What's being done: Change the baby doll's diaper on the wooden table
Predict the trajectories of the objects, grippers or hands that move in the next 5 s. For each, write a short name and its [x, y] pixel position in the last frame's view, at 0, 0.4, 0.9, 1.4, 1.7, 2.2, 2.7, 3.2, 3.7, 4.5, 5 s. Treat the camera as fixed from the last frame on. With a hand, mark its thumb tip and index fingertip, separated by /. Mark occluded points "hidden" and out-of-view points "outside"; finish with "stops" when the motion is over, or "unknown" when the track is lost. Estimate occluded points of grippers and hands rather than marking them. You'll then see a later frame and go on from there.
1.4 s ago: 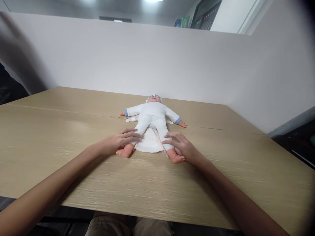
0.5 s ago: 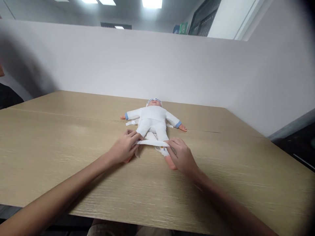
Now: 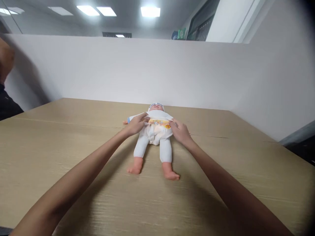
white diaper with orange print: [157, 130] [156, 130] [157, 146] [156, 149] [155, 148] [156, 154] [155, 155] [155, 156] [154, 156] [154, 148] [152, 150]
left hand: [149, 118]/[150, 119] [152, 118]/[152, 118] [149, 131]/[150, 132] [142, 132]/[144, 133] [144, 134]/[142, 131] [177, 144]/[176, 141] [177, 149]/[175, 139] [176, 149]/[174, 138] [174, 148]/[174, 135] [139, 132]/[137, 131] [131, 142]/[123, 146]
right hand: [169, 121]/[168, 124] [164, 119]/[162, 121] [167, 132]/[164, 133] [173, 138]/[172, 134] [176, 143]/[179, 139] [178, 149]/[181, 150] [175, 151]/[182, 153] [182, 145]/[187, 152] [168, 135]/[172, 142] [171, 153]/[165, 139] [150, 139]/[146, 138]

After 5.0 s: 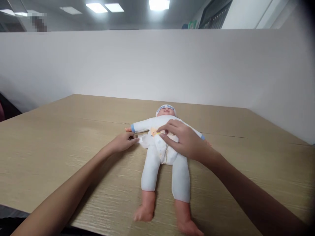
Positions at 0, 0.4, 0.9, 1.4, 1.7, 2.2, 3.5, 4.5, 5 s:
left hand: [141, 138]/[133, 142] [146, 126]/[137, 134] [158, 122]/[157, 126] [154, 129]/[150, 125] [163, 167]/[161, 168] [167, 157]/[155, 158] [161, 152]/[149, 144] [159, 151]/[160, 147] [160, 151]/[156, 147]
right hand: [162, 135]/[158, 134] [152, 138]/[151, 133] [159, 128]/[153, 121] [173, 129]/[165, 119] [174, 169]/[171, 168] [170, 160]/[174, 164] [175, 157]/[184, 153] [173, 155]/[177, 158] [175, 157]/[177, 158]

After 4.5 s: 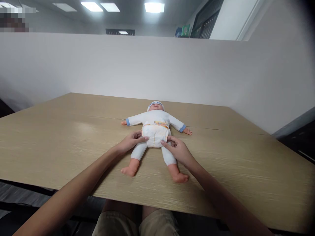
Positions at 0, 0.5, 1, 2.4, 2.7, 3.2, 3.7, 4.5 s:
baby doll in white outfit: [156, 125] [156, 125] [156, 125] [156, 125] [156, 125] [156, 125] [157, 124] [157, 139]
left hand: [149, 137]/[151, 135] [149, 137]/[147, 136] [148, 137]/[141, 131] [149, 136]/[144, 138] [149, 136]/[145, 138] [137, 135]/[138, 131] [141, 121]/[138, 116] [138, 132]/[134, 129]
right hand: [161, 141]/[164, 144] [161, 142]/[164, 144] [162, 142]/[163, 143] [162, 142]/[164, 142] [163, 141]/[164, 142] [174, 139]/[175, 136] [172, 122]/[175, 119] [175, 135]/[177, 133]

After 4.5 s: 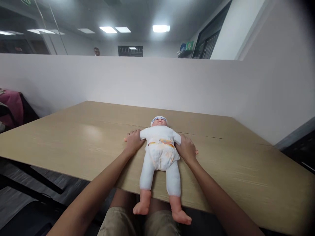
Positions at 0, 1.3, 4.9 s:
baby doll in white outfit: [160, 144] outside outside
right hand: [178, 141]/[179, 140] outside/[154, 229] [169, 220]/[165, 214]

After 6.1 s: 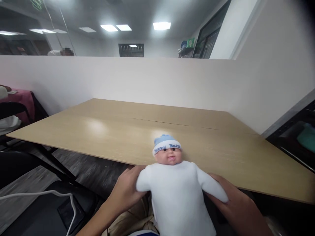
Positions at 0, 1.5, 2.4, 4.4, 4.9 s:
baby doll in white outfit: [181, 213] [173, 137] [166, 120] stops
left hand: [145, 186]/[149, 171] [150, 131]/[147, 127] [148, 118]/[147, 113] unknown
right hand: [206, 186]/[201, 178] [187, 135]/[191, 137] [181, 122]/[183, 118] unknown

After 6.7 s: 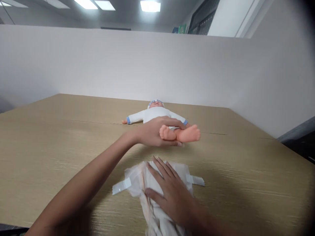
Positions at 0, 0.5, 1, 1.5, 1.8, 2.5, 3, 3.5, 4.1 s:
white diaper with orange print: [160, 195] [155, 159] [152, 146] [155, 157] [155, 157] [155, 157] [154, 151] [159, 127] [156, 126]
left hand: [184, 147]/[187, 136] [174, 113]/[176, 108] [173, 116]/[175, 109] [174, 156]/[182, 142] [147, 162]/[153, 149] [129, 161]/[144, 156] [141, 159]/[142, 156] [149, 115]/[147, 118] [152, 112]/[147, 118]
right hand: [146, 189]/[146, 164] [144, 134]/[144, 125] [158, 124]/[157, 125] [170, 147]/[167, 131] [183, 153]/[167, 147] [182, 151]/[170, 154] [171, 159]/[164, 155] [172, 118]/[172, 124] [165, 116]/[163, 119]

